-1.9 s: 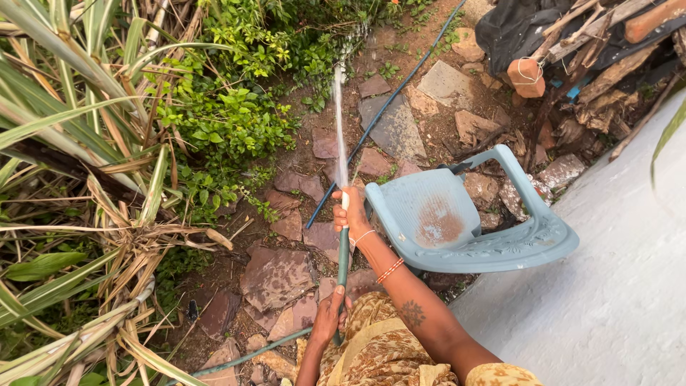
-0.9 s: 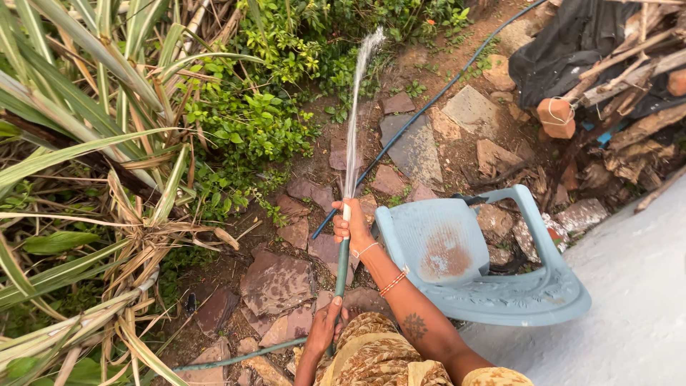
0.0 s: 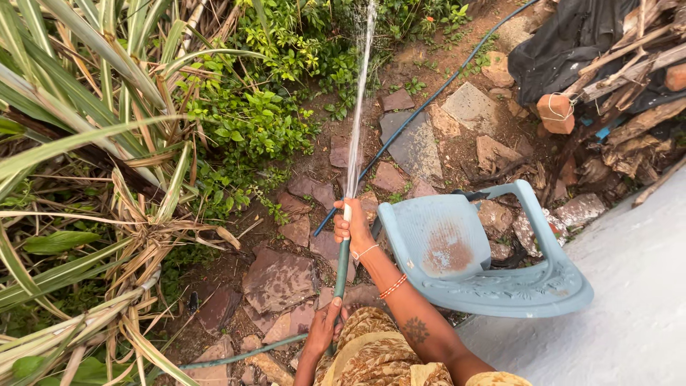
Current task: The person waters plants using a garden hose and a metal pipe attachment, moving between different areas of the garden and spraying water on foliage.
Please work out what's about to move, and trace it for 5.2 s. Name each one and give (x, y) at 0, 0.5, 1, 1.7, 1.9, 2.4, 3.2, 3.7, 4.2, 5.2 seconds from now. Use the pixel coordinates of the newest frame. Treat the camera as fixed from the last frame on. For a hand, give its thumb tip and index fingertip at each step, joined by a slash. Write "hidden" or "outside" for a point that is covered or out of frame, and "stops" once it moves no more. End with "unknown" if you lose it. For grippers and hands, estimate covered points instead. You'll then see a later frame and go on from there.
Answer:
right hand: (348, 199)/(337, 207) (348, 203)/(337, 209) (349, 204)/(338, 210) (353, 205)/(343, 212) (352, 205)/(342, 212) (354, 205)/(345, 213) (361, 207)/(352, 216) (363, 208)/(354, 215) stops

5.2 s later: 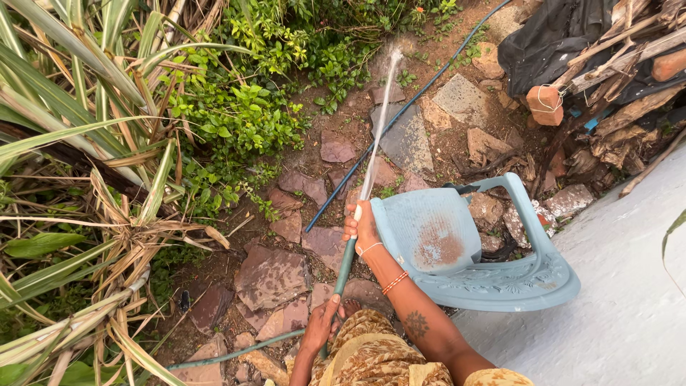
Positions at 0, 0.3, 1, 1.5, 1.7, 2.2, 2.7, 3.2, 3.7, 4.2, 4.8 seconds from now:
green garden hose with white nozzle: (346, 266) (347, 266) (352, 264) (354, 263) (354, 262) (357, 262) (358, 265) (359, 263) (358, 263) (358, 261) (358, 255)
left hand: (335, 296)/(340, 318) (335, 295)/(340, 317) (339, 293)/(343, 315) (342, 293)/(346, 315) (343, 292)/(348, 313) (345, 291)/(348, 314) (346, 293)/(349, 316) (346, 292)/(349, 315) (347, 292)/(350, 315) (349, 291)/(353, 314) (348, 285)/(353, 307)
right hand: (360, 202)/(350, 208) (360, 201)/(349, 207) (368, 199)/(358, 206) (369, 198)/(359, 204) (370, 198)/(360, 204) (374, 198)/(364, 203) (377, 199)/(366, 205) (377, 200)/(367, 205) (375, 200)/(364, 205) (369, 196)/(358, 202) (368, 189)/(357, 196)

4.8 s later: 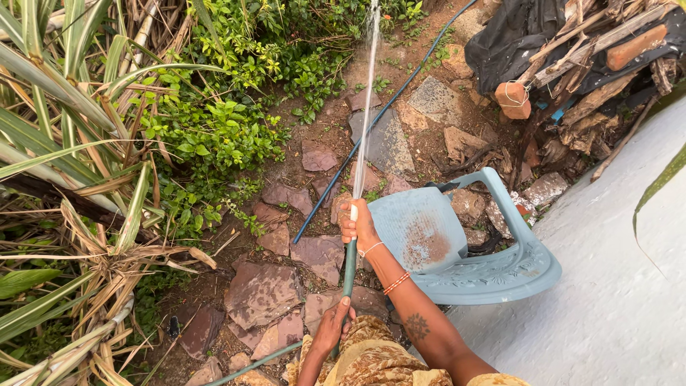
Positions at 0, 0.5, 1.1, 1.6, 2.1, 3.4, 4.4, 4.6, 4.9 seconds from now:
green garden hose with white nozzle: (350, 267) (340, 256) (344, 235) (343, 233) (346, 231) (354, 226) stops
left hand: (344, 298)/(351, 320) (335, 286)/(343, 307) (340, 263)/(347, 284) (340, 262)/(348, 280) (342, 259)/(349, 280) (349, 253)/(354, 275) stops
right hand: (353, 200)/(343, 208) (340, 188)/(330, 197) (344, 170)/(335, 178) (343, 171)/(334, 178) (348, 168)/(339, 175) (357, 163)/(348, 170) (362, 162)/(353, 169) stops

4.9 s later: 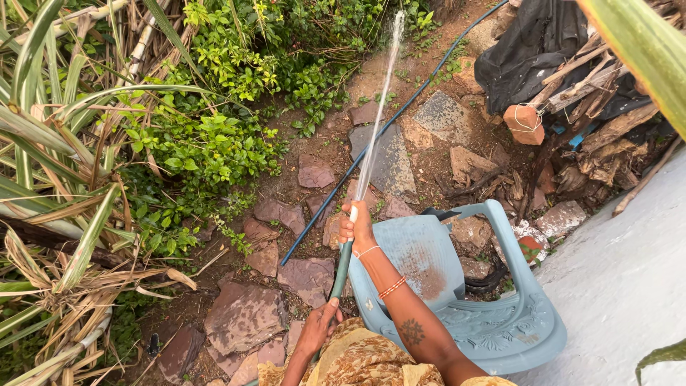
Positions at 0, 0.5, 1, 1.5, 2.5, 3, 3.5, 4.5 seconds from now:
right hand: (355, 201)/(345, 208) (355, 202)/(345, 209) (355, 199)/(345, 205) (355, 198)/(344, 203) (348, 197)/(338, 203) (339, 196)/(328, 204) (336, 196)/(326, 204) (328, 200)/(318, 208)

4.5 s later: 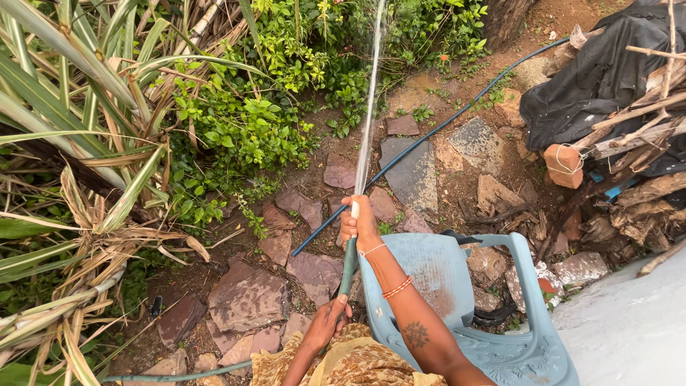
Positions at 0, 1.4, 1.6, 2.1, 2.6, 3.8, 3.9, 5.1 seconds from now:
green garden hose with white nozzle: (349, 266) (337, 271) (334, 275) (330, 278) stops
left hand: (342, 296)/(347, 318) (330, 302)/(336, 327) (326, 306)/(332, 330) (323, 310)/(328, 335) (324, 310)/(329, 334) (323, 312)/(329, 336) stops
right hand: (356, 196)/(344, 202) (342, 204)/(334, 213) (339, 207)/(332, 218) (336, 210)/(327, 218) stops

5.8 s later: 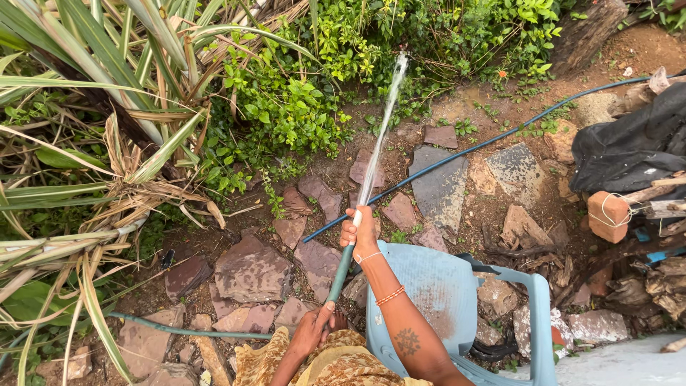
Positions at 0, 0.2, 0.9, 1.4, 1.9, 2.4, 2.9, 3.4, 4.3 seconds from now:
green garden hose with white nozzle: (342, 273) (343, 274) (371, 272) (377, 265) (376, 262) stops
left hand: (328, 304)/(329, 328) (330, 304)/(330, 328) (353, 302)/(346, 324) (359, 293)/(350, 315) (357, 290)/(350, 312) stops
right hand: (360, 206)/(349, 212) (361, 206)/(350, 212) (405, 210)/(391, 212) (415, 204)/(399, 206) (412, 199)/(396, 202) stops

